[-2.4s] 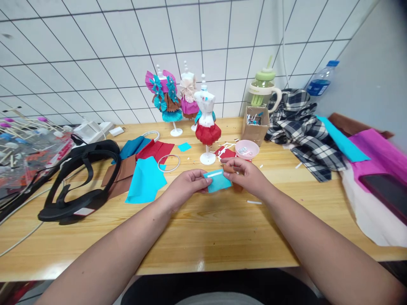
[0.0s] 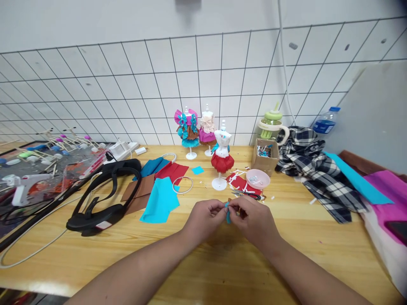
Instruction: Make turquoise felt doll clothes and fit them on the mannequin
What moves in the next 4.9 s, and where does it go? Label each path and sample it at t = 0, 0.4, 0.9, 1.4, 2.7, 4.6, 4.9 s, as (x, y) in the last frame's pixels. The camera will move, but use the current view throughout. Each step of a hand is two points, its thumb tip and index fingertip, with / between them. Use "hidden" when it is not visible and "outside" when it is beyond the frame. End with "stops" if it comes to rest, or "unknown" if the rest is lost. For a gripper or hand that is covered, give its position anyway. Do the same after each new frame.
turquoise and brown fabric strip: (228, 213) (228, 211) (226, 208) (229, 209) (227, 207) hidden (236, 222)
left hand: (230, 210)/(231, 216) (232, 206)/(232, 210) (227, 205)/(228, 208) (229, 204)/(233, 207) (228, 205)/(231, 211) unknown
right hand: (233, 208)/(230, 209) (233, 205)/(231, 207) (229, 207)/(225, 206) (233, 203)/(229, 202) (231, 207)/(228, 203) (243, 222)/(228, 216) (246, 224)/(221, 204)

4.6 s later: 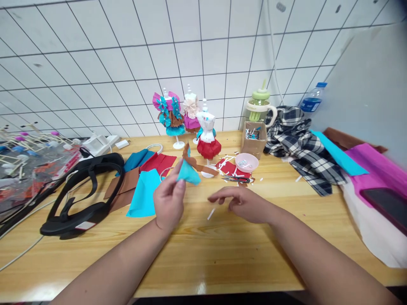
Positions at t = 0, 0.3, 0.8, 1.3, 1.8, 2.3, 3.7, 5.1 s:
turquoise and brown fabric strip: hidden (223, 208) (211, 194) (225, 189) (229, 177) (221, 186) (200, 171) (204, 177)
right hand: (230, 207)/(215, 203) (233, 209)/(207, 192) (219, 201)/(216, 186) (235, 197)/(225, 167) (236, 178)/(235, 163) (223, 193)/(227, 161) (234, 182)/(234, 167) (212, 193)/(211, 188)

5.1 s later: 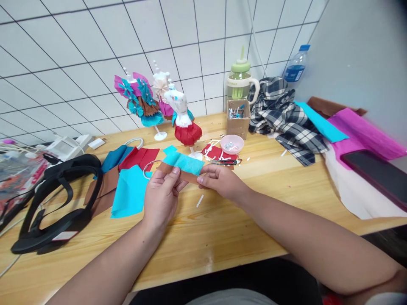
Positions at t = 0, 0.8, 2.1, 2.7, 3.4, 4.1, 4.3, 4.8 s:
turquoise and brown fabric strip: (183, 167) (181, 166) (145, 158) (165, 159) (171, 162) (192, 166) (198, 169) (200, 170)
black thread snips: (225, 162) (225, 162) (225, 162) (214, 162) (224, 161) (216, 174) (212, 180) (211, 182)
left hand: (183, 170)/(176, 167) (191, 174)/(178, 169) (144, 158)/(139, 160) (167, 164)/(162, 160) (174, 168)/(172, 161) (191, 181)/(189, 158) (195, 186)/(196, 163) (199, 188)/(198, 164)
right hand: (195, 181)/(194, 176) (198, 177)/(202, 181) (203, 199)/(199, 197) (220, 165)/(212, 156) (232, 162)/(223, 158) (213, 176)/(215, 183) (212, 170)/(215, 186) (211, 174)/(217, 190)

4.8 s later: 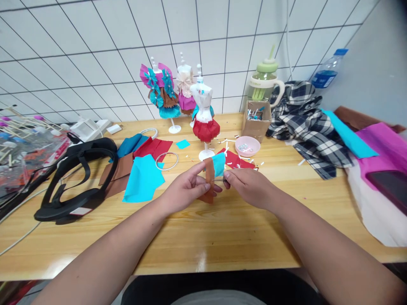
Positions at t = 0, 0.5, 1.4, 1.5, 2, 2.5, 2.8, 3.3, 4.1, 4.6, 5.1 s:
turquoise and brown fabric strip: (215, 167) (216, 168) (218, 168) (218, 168) (217, 168) (214, 163) (220, 168) (233, 170) (211, 188) stops
black thread snips: (225, 180) (225, 183) (223, 185) (223, 185) (222, 185) (225, 182) (236, 162) (242, 156) (225, 177) (231, 175) (233, 179)
small brown fabric scrap: hidden hidden hidden hidden hidden (208, 198) (209, 202) (188, 181) (162, 154) stops
left hand: (213, 185)/(212, 161) (214, 187)/(212, 159) (216, 189)/(214, 162) (217, 190)/(215, 162) (217, 188)/(213, 160) (215, 186)/(210, 160) (217, 191)/(218, 166) (149, 142)/(153, 135) (208, 188)/(203, 189) (200, 177)/(200, 171) (203, 188)/(208, 182)
right hand: (225, 173)/(228, 189) (224, 175)/(230, 190) (221, 177)/(227, 194) (221, 177)/(226, 194) (221, 177)/(225, 193) (223, 171)/(229, 188) (220, 171)/(221, 169) (235, 171)/(227, 166) (220, 195)/(214, 175) (226, 186)/(222, 169) (229, 191)/(223, 167)

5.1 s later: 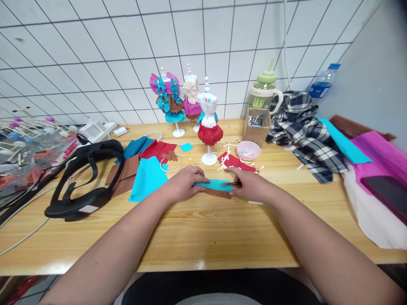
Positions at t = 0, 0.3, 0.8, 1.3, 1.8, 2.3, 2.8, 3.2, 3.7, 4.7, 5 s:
turquoise and brown fabric strip: (214, 187) (215, 186) (218, 188) (221, 200) (225, 209) (227, 213) (225, 209) (223, 208) (223, 208) (224, 209) (219, 205)
black thread snips: (235, 181) (237, 172) (234, 180) (236, 173) (245, 168) stops
left hand: (206, 190)/(211, 183) (206, 182)/(205, 181) (208, 191)/(206, 185) (207, 185)/(213, 186) (211, 186)/(209, 183) (211, 188)/(210, 188) (212, 186)/(212, 183) (211, 185)/(212, 183) (211, 185)/(212, 186) (209, 191)/(213, 193) (209, 187)/(212, 188)
right hand: (231, 192)/(225, 170) (238, 176)/(234, 167) (231, 195)/(231, 175) (235, 176)/(235, 167) (218, 183)/(216, 178) (219, 188)/(215, 181) (219, 183)/(217, 184) (219, 183)/(216, 182) (219, 184)/(217, 184) (230, 186)/(221, 189) (228, 182)/(219, 181)

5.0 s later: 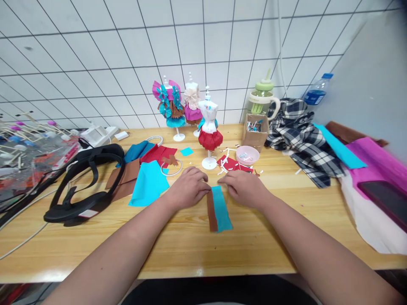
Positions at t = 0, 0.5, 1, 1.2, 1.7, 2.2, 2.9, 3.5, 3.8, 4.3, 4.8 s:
thin white tape roll: (172, 167) (171, 167) (207, 173) (207, 178) (204, 175) (206, 179) (209, 177) (194, 175) (173, 167) (171, 170) (171, 170)
short piece of white tape: hidden hidden hidden hidden hidden hidden hidden (227, 177) (224, 177) (218, 184) (218, 186)
left hand: (209, 191)/(213, 192) (167, 173)/(170, 173) (202, 182)/(202, 182) (215, 192)/(217, 189) (211, 188)/(212, 191) (213, 193)/(214, 193) (211, 184)/(207, 194) (200, 181)/(198, 183) (184, 171)/(178, 169) (218, 187)/(216, 187) (218, 187)/(219, 190)
right hand: (228, 186)/(220, 185) (225, 187)/(219, 182) (219, 184)/(217, 175) (217, 184)/(217, 175) (220, 183)/(219, 178) (218, 186)/(218, 182) (218, 184)/(219, 186) (228, 173)/(230, 175) (225, 177)/(227, 178) (220, 183)/(224, 185) (226, 179)/(226, 178)

